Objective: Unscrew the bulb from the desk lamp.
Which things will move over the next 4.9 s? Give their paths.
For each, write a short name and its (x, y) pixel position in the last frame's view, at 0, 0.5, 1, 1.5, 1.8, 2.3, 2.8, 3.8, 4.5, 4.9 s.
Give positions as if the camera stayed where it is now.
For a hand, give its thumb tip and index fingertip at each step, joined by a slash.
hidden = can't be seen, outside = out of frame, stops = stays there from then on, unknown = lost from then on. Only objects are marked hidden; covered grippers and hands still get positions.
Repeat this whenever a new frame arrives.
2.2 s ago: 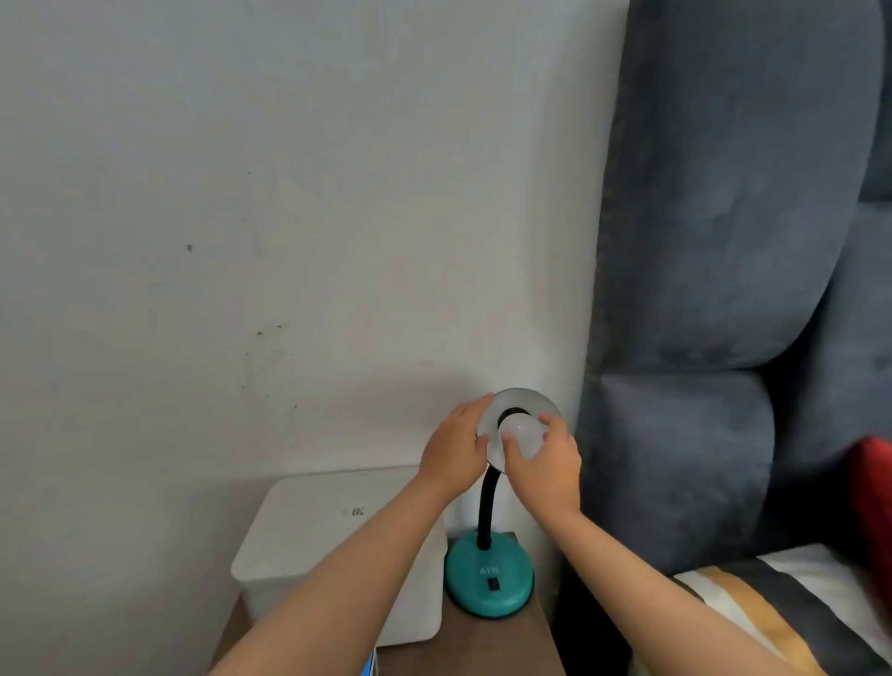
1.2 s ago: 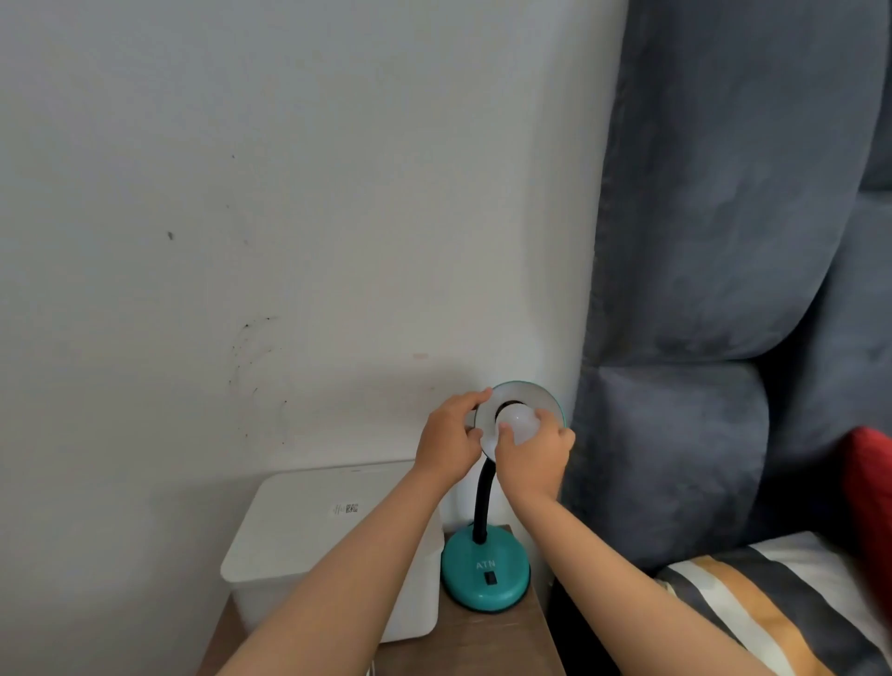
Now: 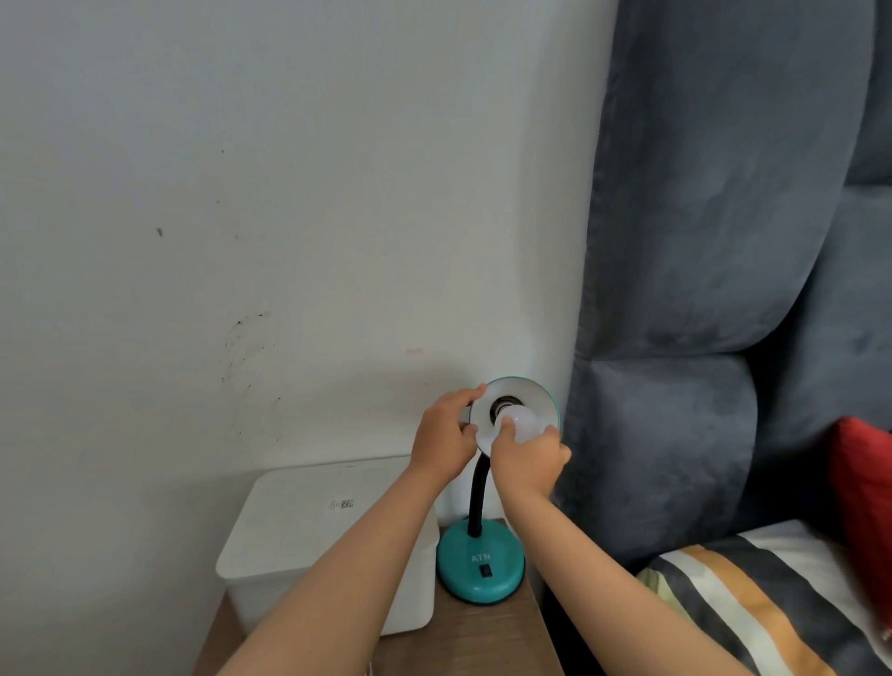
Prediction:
white light bulb: (517, 424) (514, 424) (509, 424) (511, 425) (518, 428) (522, 429) (521, 431) (521, 434) (529, 495) outside
left hand: (469, 426)/(482, 386) (469, 428)/(486, 388) (468, 428)/(483, 388) (470, 428)/(483, 388) (470, 429)/(485, 389) (471, 429)/(488, 389) (471, 431)/(488, 390) (469, 430)/(486, 389) (465, 486)/(456, 444) (346, 675)/(335, 618)
right hand: (509, 418)/(548, 425) (498, 430)/(538, 401) (506, 443)/(529, 402) (504, 436)/(523, 400) (504, 426)/(556, 423) (498, 429)/(547, 408) (501, 440)/(536, 409) (504, 431)/(537, 419) (504, 465)/(527, 439) (421, 675)/(456, 644)

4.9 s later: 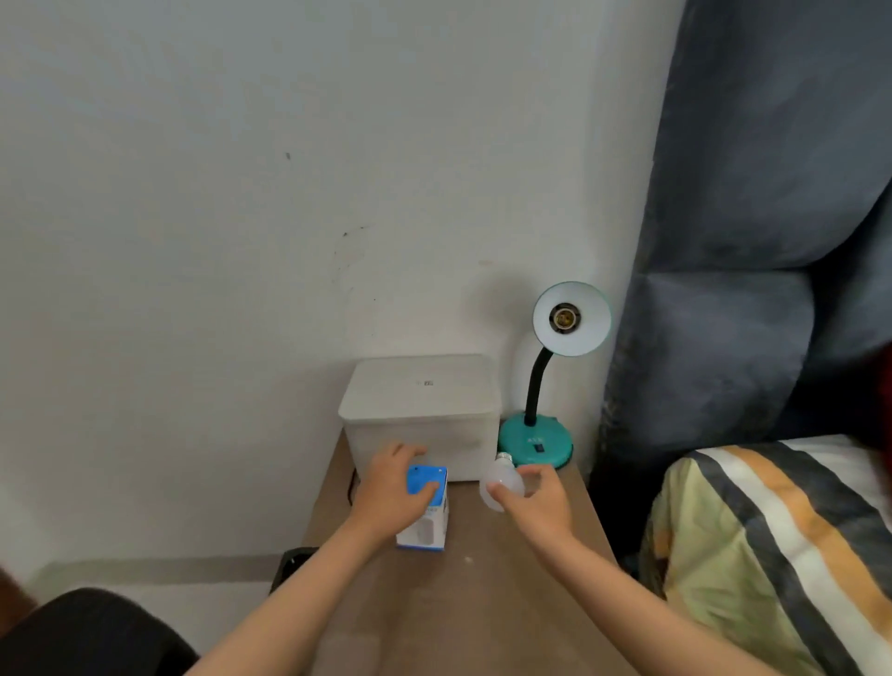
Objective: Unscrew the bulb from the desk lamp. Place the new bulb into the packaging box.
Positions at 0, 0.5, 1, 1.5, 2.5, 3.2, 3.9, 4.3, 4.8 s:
white light bulb: (502, 484) (472, 520) (467, 513) (504, 503) stops
white light bulb: hidden hidden hidden hidden hidden (414, 478) (454, 483) (465, 515) (464, 530)
left hand: (436, 480)/(426, 448) (435, 494)/(408, 466) (438, 494)/(413, 467) (436, 495)/(407, 470) (420, 479)/(408, 451) (408, 509)/(400, 443) (412, 502)/(396, 456) (414, 503)/(403, 466) (411, 504)/(404, 475)
right hand: (490, 484)/(516, 471) (463, 520)/(485, 511) (455, 514)/(465, 489) (434, 511)/(433, 478) (431, 510)/(435, 475) (410, 491)/(424, 466) (442, 434)/(442, 446) (428, 483)/(431, 465) (423, 484)/(430, 488)

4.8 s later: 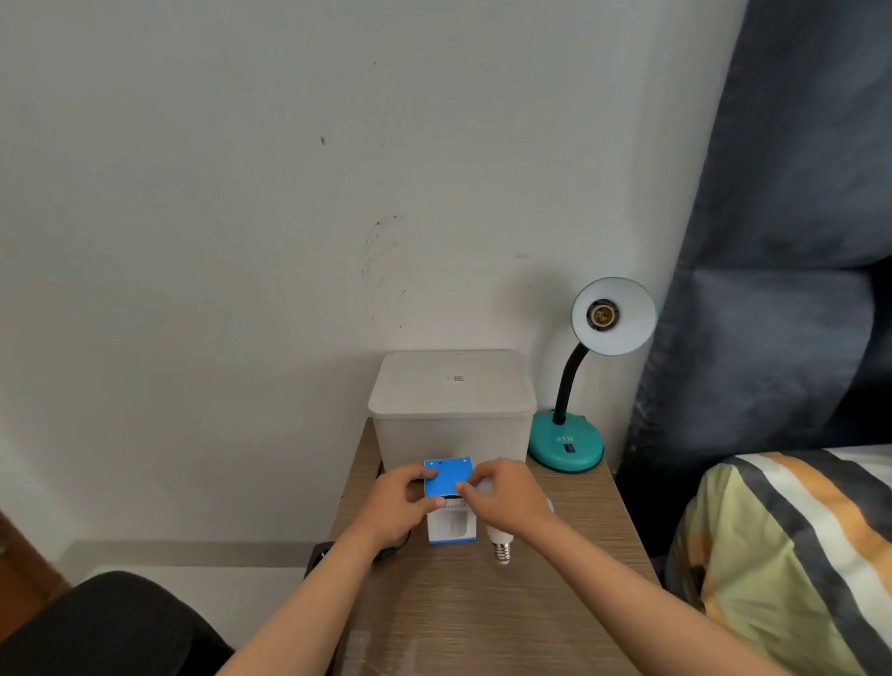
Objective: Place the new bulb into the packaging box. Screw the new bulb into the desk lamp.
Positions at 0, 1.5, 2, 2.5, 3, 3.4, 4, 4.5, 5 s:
white light bulb: (499, 531) (620, 316) (612, 316) stops
left hand: (443, 502)/(435, 472) (578, 330)/(583, 289) (577, 330)/(585, 290) (579, 329)/(587, 286) (582, 331)/(587, 287) stops
right hand: (457, 482)/(463, 486) (611, 329)/(622, 294) (604, 334)/(600, 303) (606, 329)/(625, 309) (606, 324)/(627, 311) (607, 327)/(618, 297) (600, 338)/(609, 297) (606, 334)/(618, 299) (607, 327)/(608, 310)

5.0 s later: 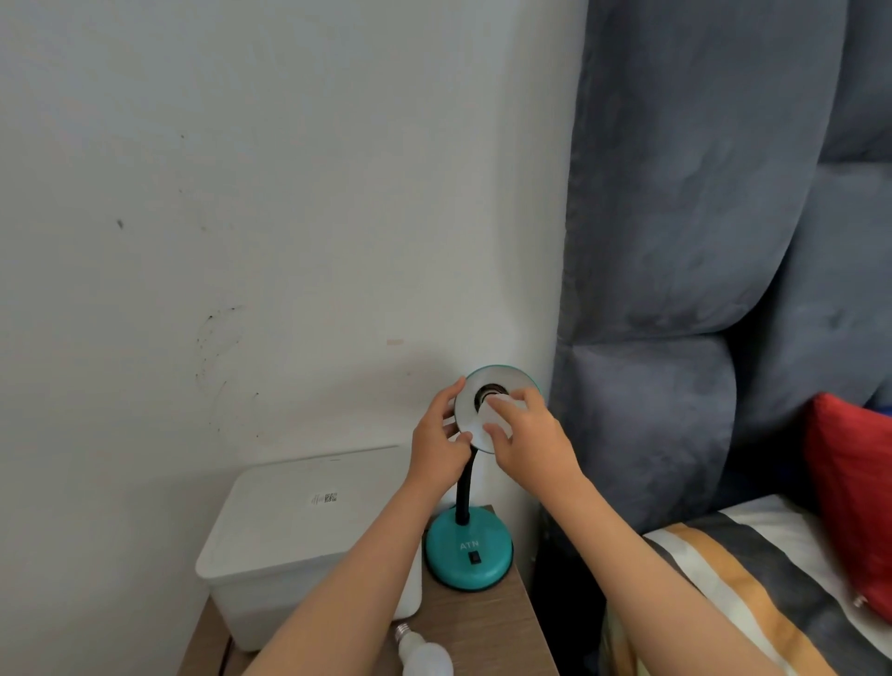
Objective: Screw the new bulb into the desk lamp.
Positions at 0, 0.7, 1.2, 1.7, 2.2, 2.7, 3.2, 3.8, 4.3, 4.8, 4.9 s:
right hand: (490, 423)/(490, 400) (488, 422)/(508, 390) (488, 431)/(489, 390) (487, 425)/(505, 391) (485, 422)/(503, 383) (491, 433)/(495, 397) (488, 421)/(520, 407) (491, 433)/(494, 388) (492, 434)/(490, 390) (488, 427)/(499, 386) (490, 431)/(497, 383)

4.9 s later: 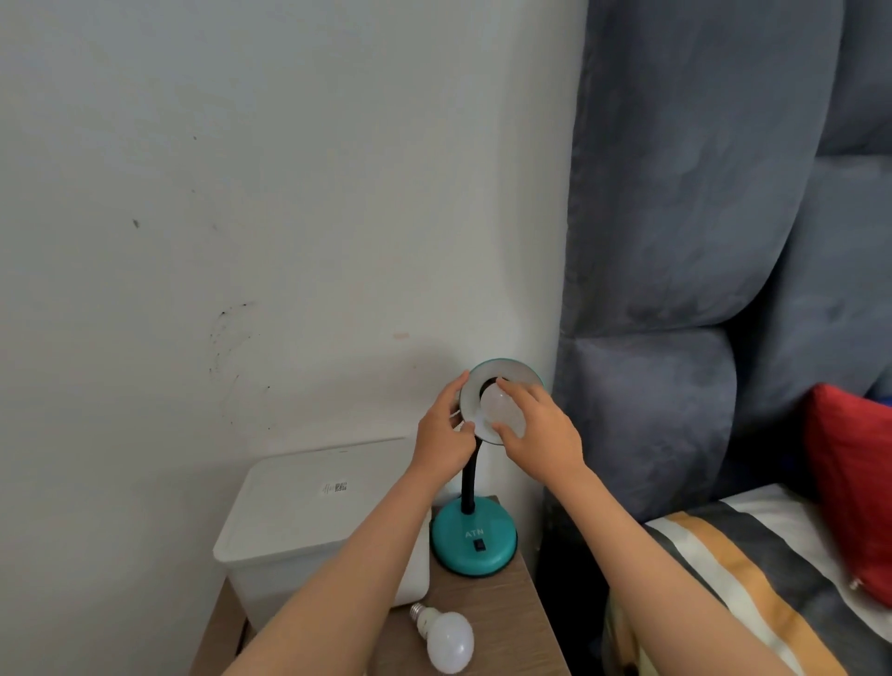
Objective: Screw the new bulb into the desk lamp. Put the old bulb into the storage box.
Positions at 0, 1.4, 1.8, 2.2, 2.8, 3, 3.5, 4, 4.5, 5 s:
white light bulb: (446, 638) (446, 638) (446, 638) (446, 638) (446, 638) (446, 638) (432, 642) (418, 562) (367, 471) (362, 474)
white storage box lid: (326, 495) (333, 482) (342, 480) outside outside outside stops
left hand: (472, 425)/(470, 373) (302, 528)/(251, 497) (300, 556)/(230, 498) outside outside outside (290, 586)/(214, 553) (296, 536)/(219, 525) stops
right hand: (494, 421)/(501, 375) (346, 534)/(390, 474) (364, 545)/(412, 466) outside outside outside (400, 673)/(444, 619) (404, 591)/(422, 543) (358, 481)/(375, 449) (362, 475)/(382, 442)

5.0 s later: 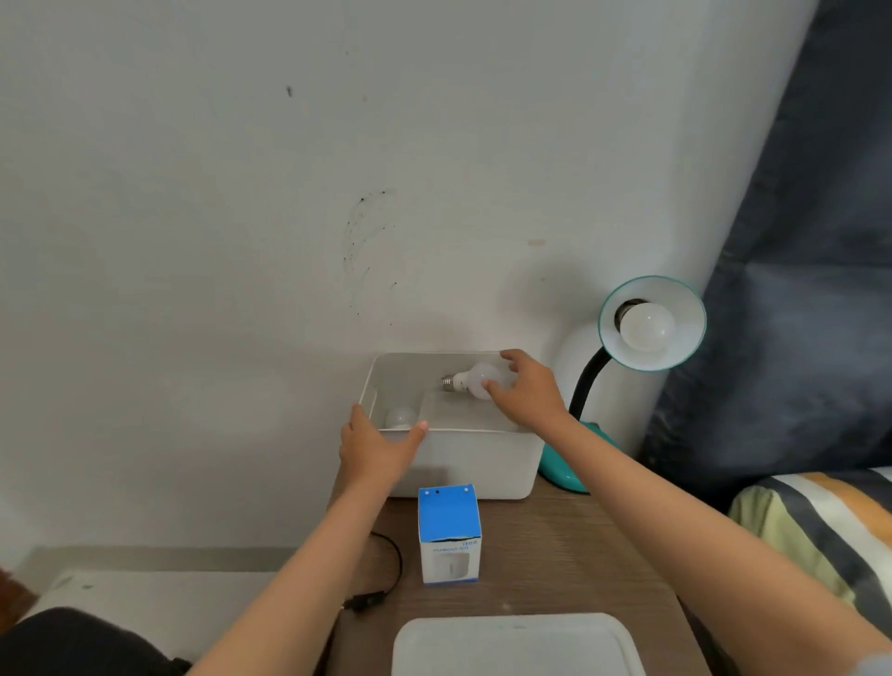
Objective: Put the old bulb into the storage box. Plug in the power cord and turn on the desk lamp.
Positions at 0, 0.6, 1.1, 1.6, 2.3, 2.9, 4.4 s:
white storage box lid: (516, 650) (516, 650) outside (499, 498) (451, 388) (453, 391) (447, 402)
left hand: (424, 421)/(353, 403) outside/(412, 635) outside (436, 592)/(387, 528) (404, 405)/(371, 386) (402, 410)/(376, 394) outside/(278, 640)
right hand: (486, 379)/(504, 352) outside/(601, 638) outside (588, 574)/(610, 517) (496, 399)/(514, 395) (494, 405)/(517, 388) (368, 592)/(366, 580)

